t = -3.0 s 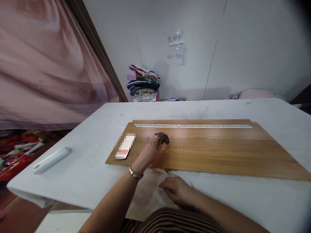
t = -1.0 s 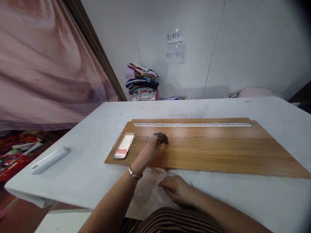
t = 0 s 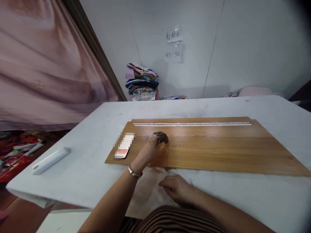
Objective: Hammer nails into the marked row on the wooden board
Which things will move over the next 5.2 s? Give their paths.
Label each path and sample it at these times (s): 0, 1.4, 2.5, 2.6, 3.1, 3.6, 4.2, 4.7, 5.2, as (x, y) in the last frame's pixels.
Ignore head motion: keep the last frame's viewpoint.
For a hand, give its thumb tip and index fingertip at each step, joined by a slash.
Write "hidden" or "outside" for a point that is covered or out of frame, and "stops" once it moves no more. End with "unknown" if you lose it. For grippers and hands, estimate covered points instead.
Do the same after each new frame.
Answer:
claw hammer with yellow and black handle: (161, 137) (162, 137) (161, 137) (161, 138) (161, 136) (161, 137) (161, 137) (161, 138) (157, 130)
left hand: (161, 143)/(163, 140) (161, 143)/(163, 140) (161, 143)/(162, 141) (161, 144)/(163, 141) (160, 143)/(161, 140) (162, 144)/(163, 142) (161, 143)/(163, 141) (162, 144)/(165, 141) (159, 137)/(158, 138)

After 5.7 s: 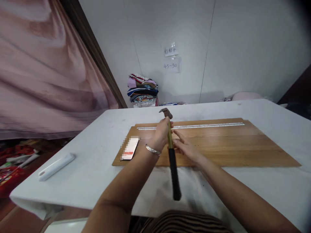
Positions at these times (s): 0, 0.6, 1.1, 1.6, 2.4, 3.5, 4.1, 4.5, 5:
claw hammer with yellow and black handle: (167, 115) (171, 139) stops
left hand: (170, 116)/(171, 121) (177, 141)/(185, 147) (176, 141)/(182, 147) stops
right hand: (173, 141)/(171, 132) (183, 158)/(180, 147) (180, 157)/(179, 147) stops

